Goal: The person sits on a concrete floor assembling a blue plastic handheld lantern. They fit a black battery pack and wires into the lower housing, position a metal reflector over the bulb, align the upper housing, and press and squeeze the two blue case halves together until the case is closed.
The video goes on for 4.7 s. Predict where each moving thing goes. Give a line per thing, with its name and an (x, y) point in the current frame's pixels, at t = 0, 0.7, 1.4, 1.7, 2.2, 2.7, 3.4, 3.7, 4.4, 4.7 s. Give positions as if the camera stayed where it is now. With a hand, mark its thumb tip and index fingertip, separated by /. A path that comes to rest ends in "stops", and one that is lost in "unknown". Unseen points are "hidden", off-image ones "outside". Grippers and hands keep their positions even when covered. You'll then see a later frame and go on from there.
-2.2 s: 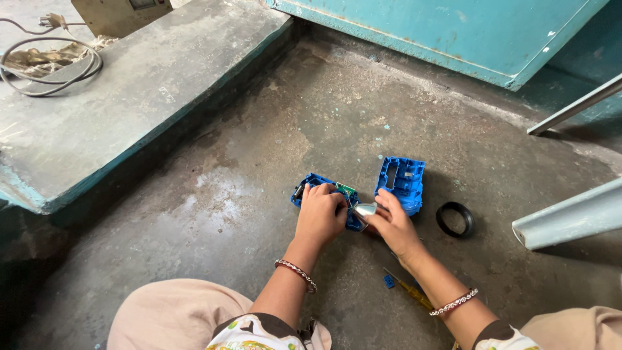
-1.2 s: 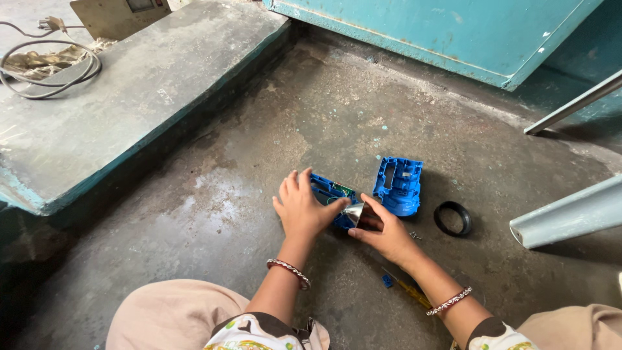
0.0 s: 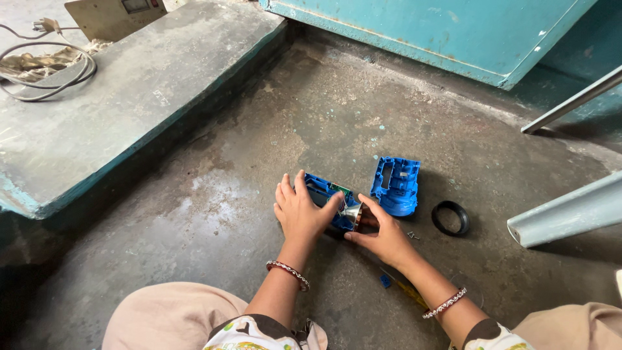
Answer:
metal reflector cone: (353, 213) (354, 212) (353, 212) (354, 211) (351, 212) (353, 211) (354, 212) (362, 211) (366, 202) (364, 201)
left hand: (341, 197)/(298, 173) (266, 172)/(280, 181) (291, 183)/(287, 185) (289, 184)/(287, 185) (291, 184)/(288, 187) (294, 182)/(289, 185) (303, 188)/(290, 182) (303, 188)/(291, 184) (301, 188)/(288, 180) (308, 183)/(300, 174)
right hand: (349, 237)/(359, 195) (348, 234)/(361, 195) (349, 230)/(358, 197) (351, 224)/(361, 198) (347, 227)/(357, 202) (348, 228)/(364, 198) (349, 236)/(364, 194) (355, 230)/(365, 197) (364, 217)/(374, 194) (359, 223)/(375, 183)

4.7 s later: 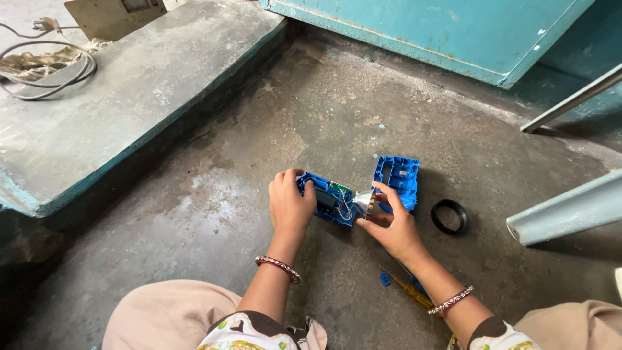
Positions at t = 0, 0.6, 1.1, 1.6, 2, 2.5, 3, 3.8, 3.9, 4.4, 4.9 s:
left hand: (309, 183)/(300, 174) (333, 200)/(340, 170) (344, 200)/(340, 196) (351, 203)/(354, 191) (343, 199)/(344, 195) (343, 203)/(344, 199) (348, 206)/(346, 200) (334, 205)/(334, 201) (337, 205)/(339, 203) (336, 211)/(334, 203) (339, 212)/(337, 211)
right hand: (359, 223)/(375, 183) (371, 204)/(369, 201) (374, 200)/(367, 204) (378, 192)/(365, 208) (393, 189)/(366, 198) (384, 190)/(371, 186) (361, 209)/(368, 185) (356, 227)/(363, 187) (356, 228)/(360, 188) (362, 223)/(365, 185) (360, 225)/(366, 186)

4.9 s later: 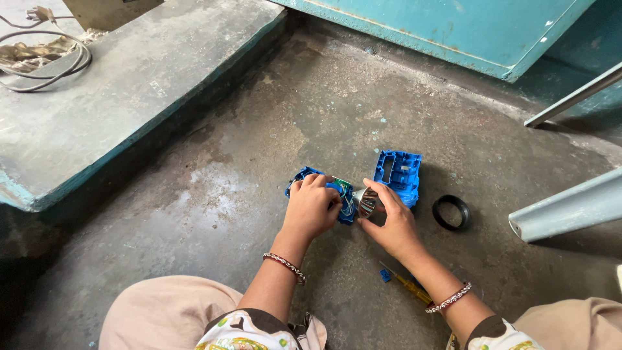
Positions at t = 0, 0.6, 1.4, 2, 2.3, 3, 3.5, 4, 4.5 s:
metal reflector cone: (364, 201) (356, 207) (351, 207) (349, 209) (349, 210) (347, 211) (348, 211) stops
left hand: (338, 206)/(336, 205) (323, 177)/(320, 173) (282, 172)/(290, 180) (289, 176)/(289, 182) (283, 174)/(284, 179) (336, 200)/(283, 194) (339, 203)/(280, 192) (339, 192)/(264, 173) (350, 188)/(313, 172)
right hand: (359, 220)/(366, 180) (353, 225)/(358, 186) (351, 230)/(357, 186) (350, 231)/(353, 191) (347, 229)/(353, 194) (347, 231)/(355, 194) (345, 231)/(359, 194) stops

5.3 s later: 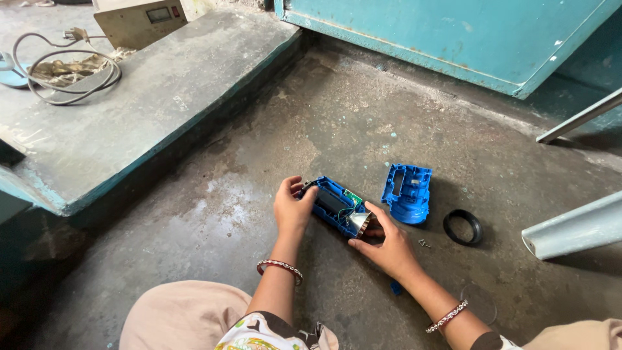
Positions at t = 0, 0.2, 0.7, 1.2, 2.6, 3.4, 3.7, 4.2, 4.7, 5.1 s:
metal reflector cone: (362, 223) (362, 219) (375, 216) stops
left hand: (315, 188)/(299, 179) (322, 194)/(300, 180) (328, 198)/(311, 187) (325, 191)/(307, 182) (320, 192)/(310, 193) (320, 193)/(309, 192) (320, 192)/(308, 192) (308, 194)/(305, 194) (304, 200)/(308, 195) (307, 199)/(311, 193)
right hand: (351, 243)/(367, 202) (354, 239)/(372, 197) (365, 235)/(386, 193) (364, 236)/(386, 194) (363, 242)/(391, 193) (373, 221)/(408, 183) (331, 218)/(331, 191) (315, 212)/(315, 187) (310, 206)/(313, 186) (312, 206)/(315, 188)

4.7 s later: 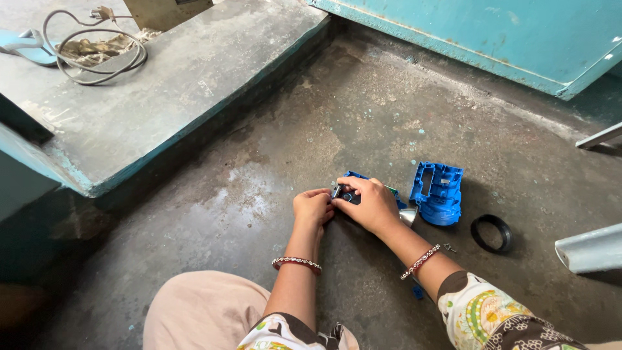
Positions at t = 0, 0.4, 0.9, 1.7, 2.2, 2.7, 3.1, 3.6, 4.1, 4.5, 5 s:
left hand: (327, 195)/(330, 190) (330, 195)/(334, 189) (330, 192)/(333, 194) (331, 196)/(337, 184) (340, 193)/(338, 186) (333, 193)/(336, 185) (336, 192)/(337, 185) (335, 191)/(337, 184) (329, 189)/(335, 187) (332, 191)/(335, 185) (333, 195)/(335, 189)

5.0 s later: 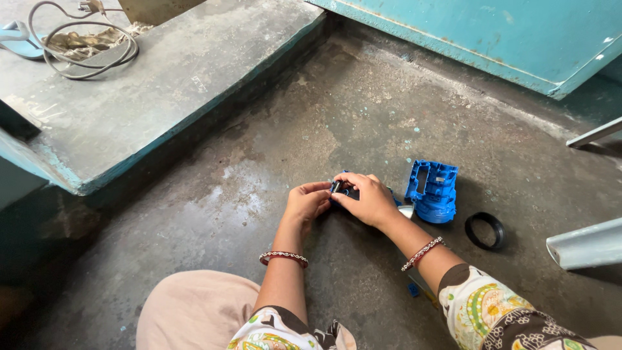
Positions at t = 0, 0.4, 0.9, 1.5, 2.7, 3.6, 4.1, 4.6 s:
black battery pack: (349, 192) (350, 192) (348, 192) (348, 194) (348, 196) (349, 196) (361, 197) (361, 197)
left hand: (328, 192)/(330, 185) (329, 192)/(331, 184) (329, 193)/(331, 183) (329, 191)/(332, 183) (324, 193)/(327, 182) (339, 184)/(336, 180) stops
right hand: (335, 197)/(337, 181) (337, 195)/(337, 181) (338, 197)/(337, 182) (335, 202)/(337, 180) (340, 209)/(340, 179) (340, 205)/(339, 176) (371, 188)/(377, 161) (405, 190)/(409, 173)

